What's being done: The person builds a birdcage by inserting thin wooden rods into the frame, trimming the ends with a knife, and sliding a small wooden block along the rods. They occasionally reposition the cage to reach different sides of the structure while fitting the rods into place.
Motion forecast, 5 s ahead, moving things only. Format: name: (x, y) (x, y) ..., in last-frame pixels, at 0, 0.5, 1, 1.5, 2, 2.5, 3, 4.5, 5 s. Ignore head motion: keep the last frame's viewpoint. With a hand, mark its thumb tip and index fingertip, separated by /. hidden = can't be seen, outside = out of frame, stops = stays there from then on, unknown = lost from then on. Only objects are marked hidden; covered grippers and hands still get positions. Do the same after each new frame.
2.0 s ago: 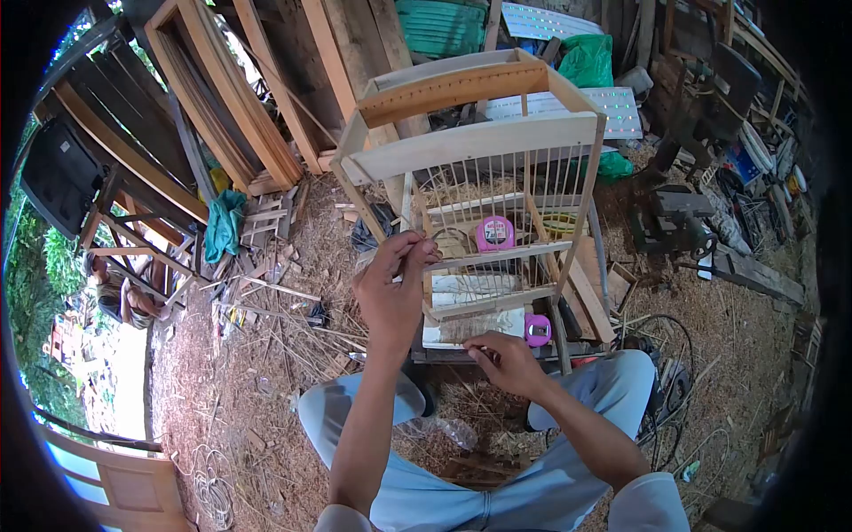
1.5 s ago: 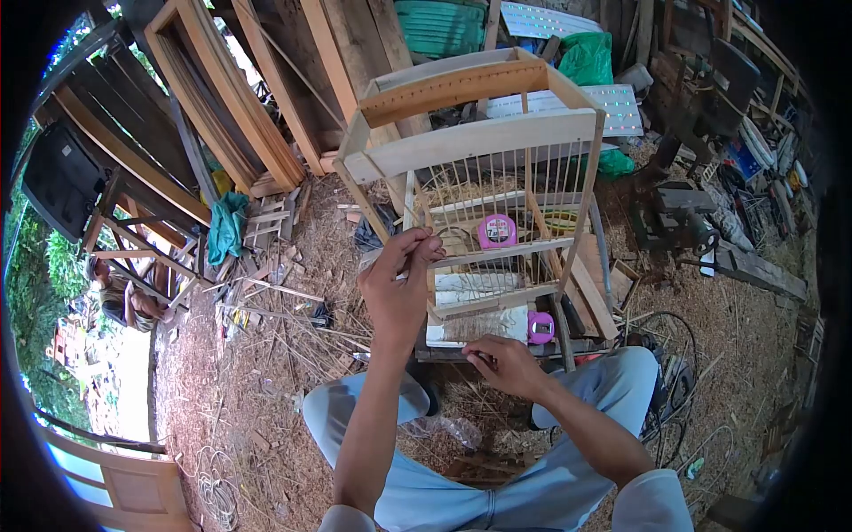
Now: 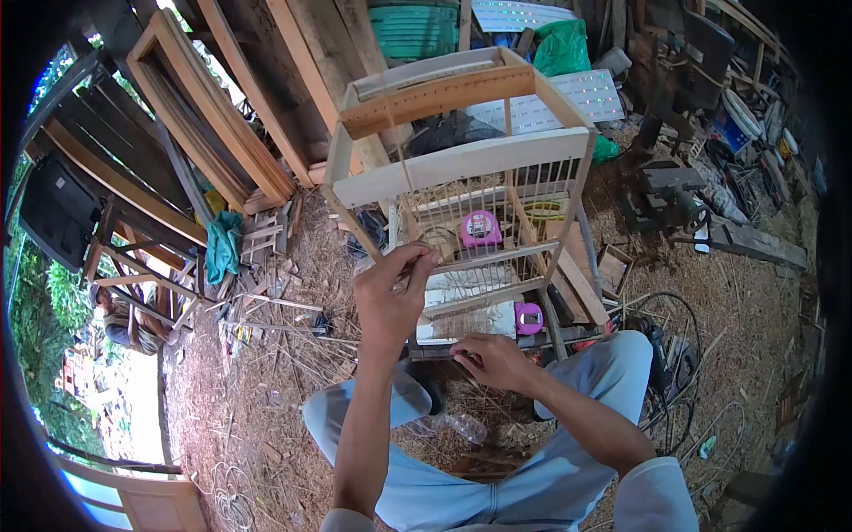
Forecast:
thin wooden rod: (403, 176) (377, 193) (315, 211) (295, 207) (323, 199) (398, 179) (332, 121) (447, 409) (451, 393)
dark-handled knife: hidden hidden hidden hidden hidden hidden hidden (497, 333) (530, 312)
left hand: (426, 253)/(422, 246) (418, 251)/(415, 246) (409, 256)/(405, 252) (412, 257)/(406, 254) (417, 258)/(411, 254) (426, 255)/(421, 248) (411, 244)/(408, 240) (461, 452)/(451, 424) (444, 405)/(446, 401)
right hand: (461, 356)/(458, 350) (463, 355)/(460, 349) (465, 353)/(461, 346) (464, 360)/(461, 353) (464, 357)/(463, 352) (473, 340)/(470, 333) (561, 292)/(563, 280) (483, 353)/(480, 360) (521, 338)/(511, 328)

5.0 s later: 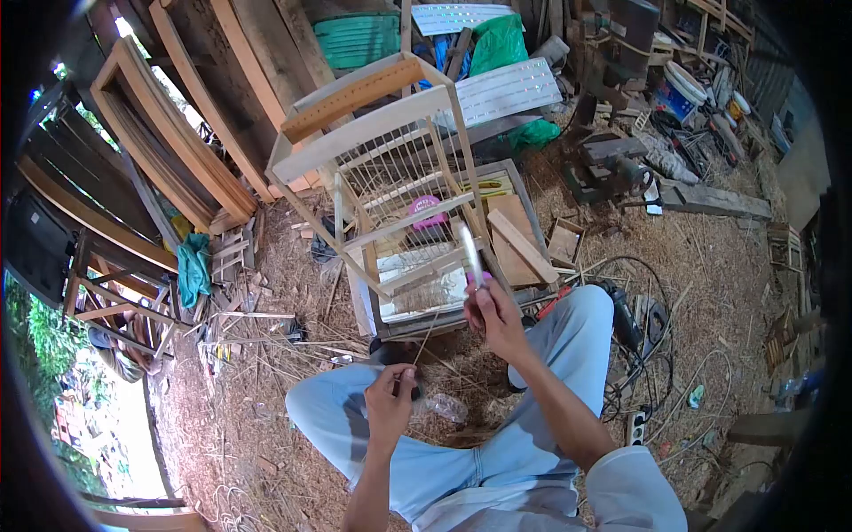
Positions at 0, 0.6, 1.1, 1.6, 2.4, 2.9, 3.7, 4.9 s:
thin wooden rod: (417, 356) (417, 372) (398, 365) (418, 374) (405, 370) (395, 373) (401, 371) (418, 371)
dark-handled knife: (477, 273) (427, 371) (491, 303) (497, 305) (505, 290) (494, 316) (480, 341) (500, 316)
left hand: (412, 368)/(413, 365) (418, 374)/(422, 376) (394, 387)/(394, 383) (398, 394)/(399, 391) (392, 399)/(397, 399) (387, 395)/(390, 394) (395, 392)/(396, 387) (400, 394)/(404, 393)
right hand: (472, 296)/(462, 290) (424, 364)/(408, 364) (472, 296)/(457, 309) (470, 296)/(460, 304) (488, 277)/(473, 285) (480, 291)/(462, 305) (458, 318)/(441, 322) (481, 295)/(470, 308)

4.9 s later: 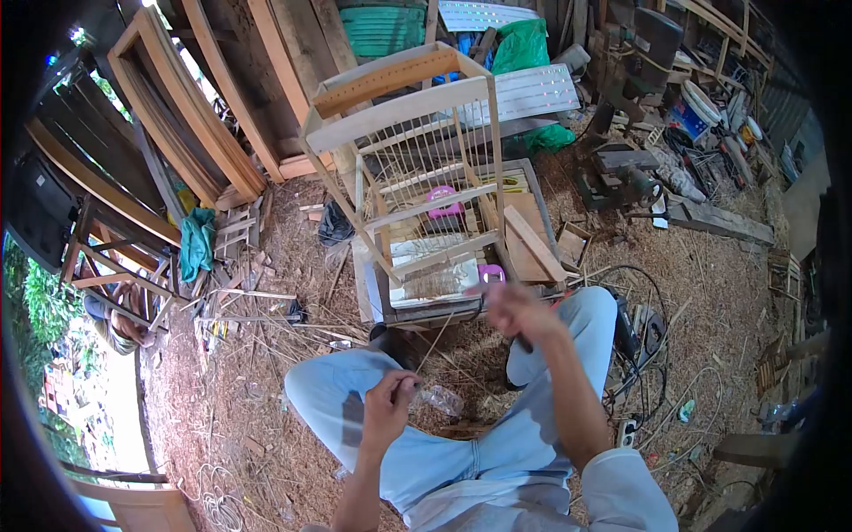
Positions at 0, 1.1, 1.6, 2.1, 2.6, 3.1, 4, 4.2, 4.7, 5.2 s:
thin wooden rod: (426, 356) (439, 344) (438, 363) (398, 351) (424, 367) (422, 362) (382, 365) (401, 352) (427, 354) (428, 345)
dark-handled knife: (513, 307) (454, 343) (464, 331) (560, 272) (427, 362) (464, 315) (558, 268) (518, 309) (512, 302) (436, 344)
left hand: (407, 379)/(410, 378) (431, 357)/(432, 355) (420, 382)/(424, 380) (379, 385)/(382, 385) (404, 395)/(405, 391) (389, 393)/(392, 388) (350, 396)/(350, 393) (374, 382)/(373, 381) (390, 383)/(392, 381) (407, 364)/(408, 359)
right hand: (496, 285)/(484, 296) (459, 314)/(444, 326) (461, 321)/(453, 337) (557, 245)/(538, 251) (423, 357)/(403, 360) (453, 312)/(437, 327) (567, 236)/(544, 248) (513, 280)/(487, 295) (501, 282)/(491, 292) (436, 337)/(418, 344)

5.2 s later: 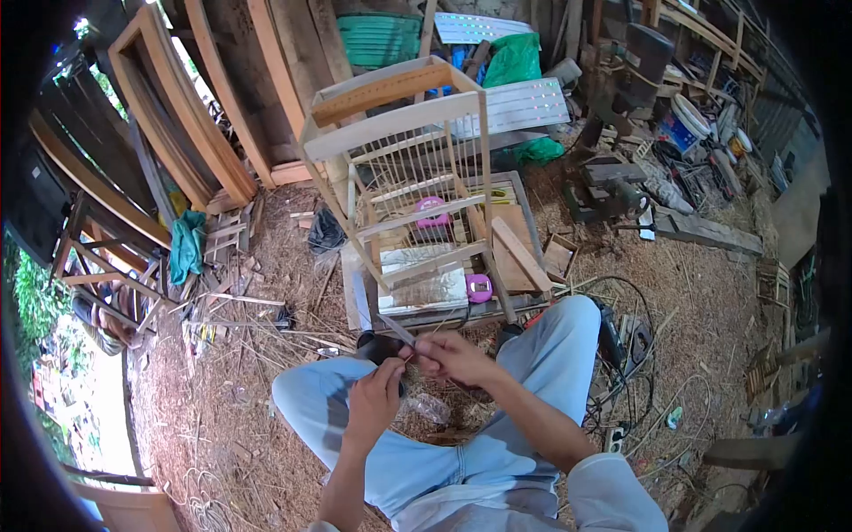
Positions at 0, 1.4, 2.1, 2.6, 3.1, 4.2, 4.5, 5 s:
thin wooden rod: (415, 351) (352, 352) (398, 359) (405, 356) (359, 355) (365, 364) (405, 354) (402, 362)
dark-handled knife: (423, 350) (538, 291) (531, 288) (473, 315) (512, 290) (524, 293) (467, 331) (499, 307)
left hand: (395, 369)/(396, 365) (311, 376)/(314, 371) (344, 384)/(347, 380) (365, 380)/(367, 375) (303, 375)/(305, 372) (309, 380)/(313, 378) (361, 378)/(366, 372) (342, 388)/(346, 384)
right hand: (423, 343)/(406, 349) (533, 269)/(512, 262) (524, 267)/(511, 267) (466, 306)/(449, 315) (497, 277)/(493, 270) (517, 273)/(500, 285) (451, 313)/(430, 318) (492, 283)/(479, 299)

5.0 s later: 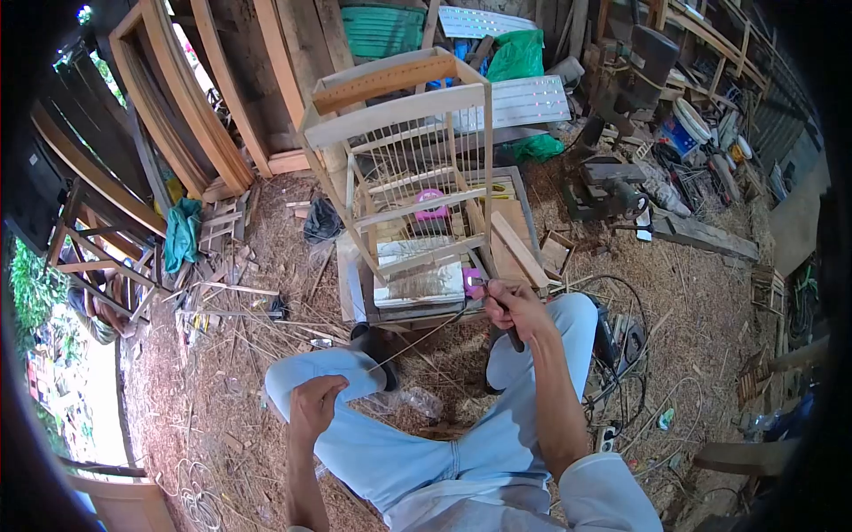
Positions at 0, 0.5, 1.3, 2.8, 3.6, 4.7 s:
thin wooden rod: (397, 355) (369, 338) (303, 344) (406, 363) (417, 346) (411, 348)
dark-handled knife: (497, 302) (475, 300) (451, 325) (432, 341) (437, 332) (473, 312)
left hand: (336, 380)/(340, 376) (312, 362)/(315, 359) (311, 345)/(273, 343) (403, 368)/(404, 363) (403, 354)/(403, 347) (370, 373)/(375, 364)
right hand: (490, 278)/(476, 293) (465, 290)/(455, 294) (443, 303)/(432, 308) (431, 334)/(421, 345) (434, 320)/(415, 325) (469, 302)/(455, 313)

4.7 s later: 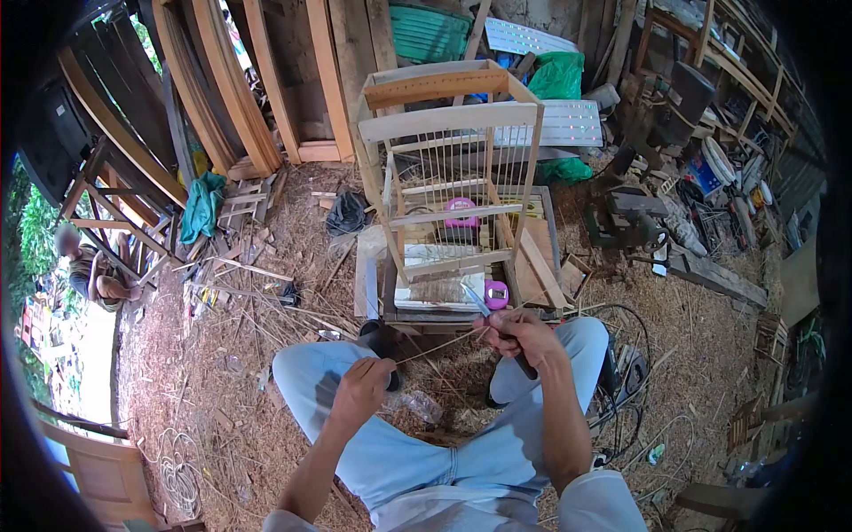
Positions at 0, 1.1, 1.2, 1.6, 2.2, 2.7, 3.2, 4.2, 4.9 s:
thin wooden rod: (429, 351) (430, 349) (433, 350) (433, 359) (378, 352) (425, 353) (426, 359) (366, 344) (423, 365)
dark-handled knife: (494, 323) (450, 348) (453, 342) (484, 339) (576, 302) (450, 348) (483, 347) (580, 311) (417, 379)
left hand: (384, 371)/(391, 362) (415, 353)/(416, 348) (420, 354)/(421, 350) (399, 370)/(401, 369) (329, 361)/(330, 362) (408, 361)/(411, 357) (396, 374)/(402, 371) (311, 370)/(315, 365) (376, 407)/(377, 402)
right hand: (492, 313)/(476, 322) (452, 344)/(434, 345) (451, 336)/(431, 338) (482, 328)/(465, 335) (580, 274)/(562, 277) (444, 342)/(427, 337) (469, 327)/(454, 332) (585, 276)/(572, 279) (408, 375)/(394, 384)

